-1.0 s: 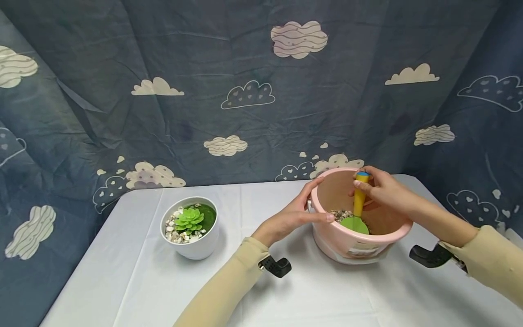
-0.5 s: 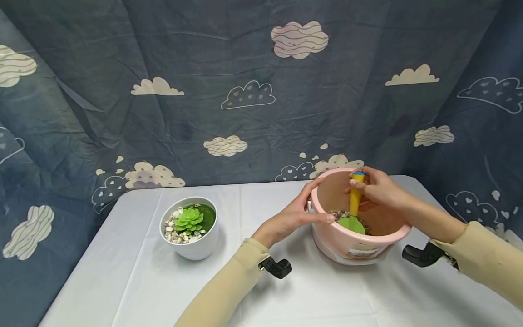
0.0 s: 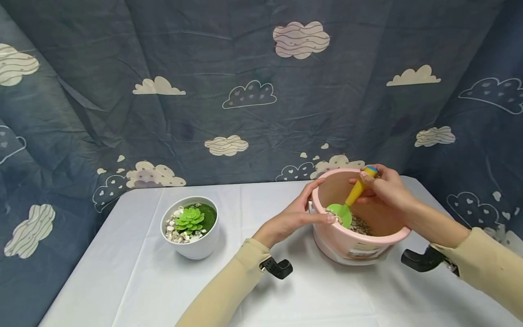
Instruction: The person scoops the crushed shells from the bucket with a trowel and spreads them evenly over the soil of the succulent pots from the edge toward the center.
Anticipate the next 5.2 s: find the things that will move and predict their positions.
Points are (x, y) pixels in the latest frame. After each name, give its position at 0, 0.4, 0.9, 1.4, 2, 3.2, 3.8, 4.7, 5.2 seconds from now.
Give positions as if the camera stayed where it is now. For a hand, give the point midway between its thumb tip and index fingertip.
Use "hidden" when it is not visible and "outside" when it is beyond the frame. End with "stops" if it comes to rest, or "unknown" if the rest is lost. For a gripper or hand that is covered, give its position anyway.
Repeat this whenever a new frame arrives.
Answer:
green trowel with yellow handle: (350, 202) (354, 199) (364, 199) (374, 200) (386, 199) (380, 199) (374, 194) (345, 194) (328, 191)
left hand: (335, 197) (334, 196) (335, 196) (333, 196) (333, 196) (328, 195) (313, 195) (279, 195) (259, 193)
right hand: (366, 172) (377, 169) (394, 170) (413, 175) (435, 177) (433, 176) (427, 173) (394, 172) (374, 169)

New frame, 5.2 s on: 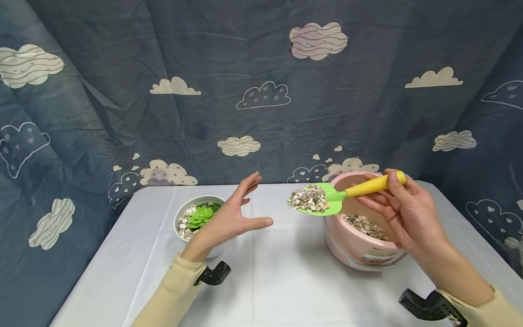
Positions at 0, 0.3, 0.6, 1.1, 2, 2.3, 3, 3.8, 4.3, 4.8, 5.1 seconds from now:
green trowel with yellow handle: (343, 194) (334, 191) (329, 191) (315, 193) (286, 199) (278, 200) (257, 200) (237, 202) (233, 202) stops
left hand: (273, 194) (256, 193) (240, 195) (205, 203) (199, 218) stops
right hand: (392, 173) (384, 170) (378, 169) (360, 169) (329, 176) (319, 177) (295, 179) (272, 183) (265, 184) (259, 184) (258, 184)

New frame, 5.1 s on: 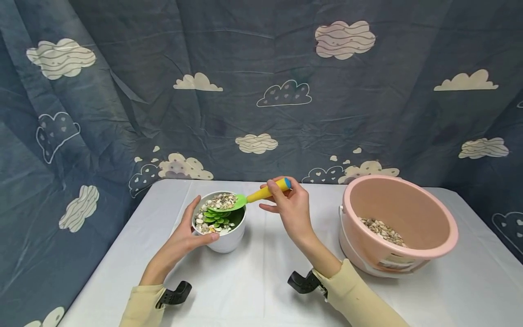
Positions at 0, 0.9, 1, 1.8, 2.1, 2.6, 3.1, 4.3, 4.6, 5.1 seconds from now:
green trowel with yellow handle: (247, 199) (246, 199) (247, 199) (249, 199) (251, 197) (259, 188) stops
right hand: (276, 183) (276, 182) (276, 182) (282, 183) (284, 182) (290, 175) (287, 177) (285, 182) stops

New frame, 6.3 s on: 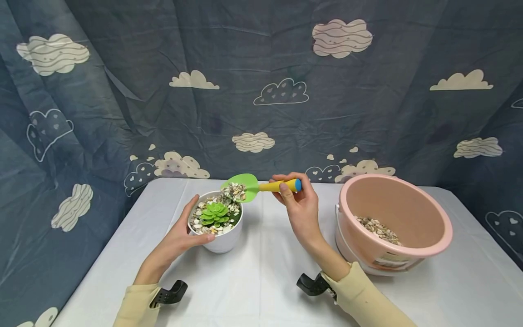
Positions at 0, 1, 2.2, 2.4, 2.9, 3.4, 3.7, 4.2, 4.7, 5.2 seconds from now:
green trowel with yellow handle: (260, 188) (261, 188) (261, 195) (262, 196) (262, 197) (265, 199) (271, 202) (283, 200) (310, 195) (356, 186)
right hand: (289, 182) (290, 180) (289, 192) (289, 195) (289, 200) (291, 199) (301, 190) (319, 189) (353, 183) (411, 171)

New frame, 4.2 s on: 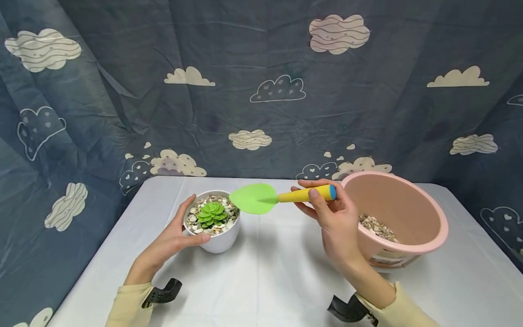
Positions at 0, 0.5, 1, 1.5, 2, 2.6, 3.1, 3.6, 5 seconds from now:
green trowel with yellow handle: (280, 198) (307, 193) (353, 184) (414, 164) (421, 174) (400, 204) (389, 212) (381, 213) (375, 212)
right hand: (316, 187) (350, 181) (408, 169) (482, 146) (474, 144) (419, 168) (399, 179) (394, 179) (386, 178)

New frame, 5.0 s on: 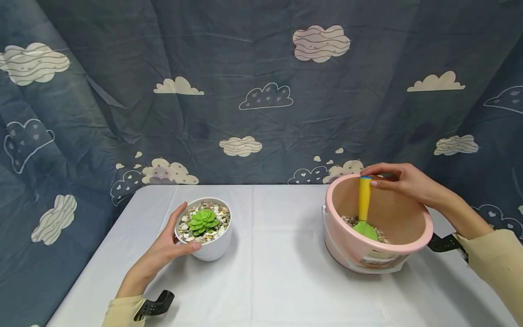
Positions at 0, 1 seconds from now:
right hand: (372, 180) (387, 179)

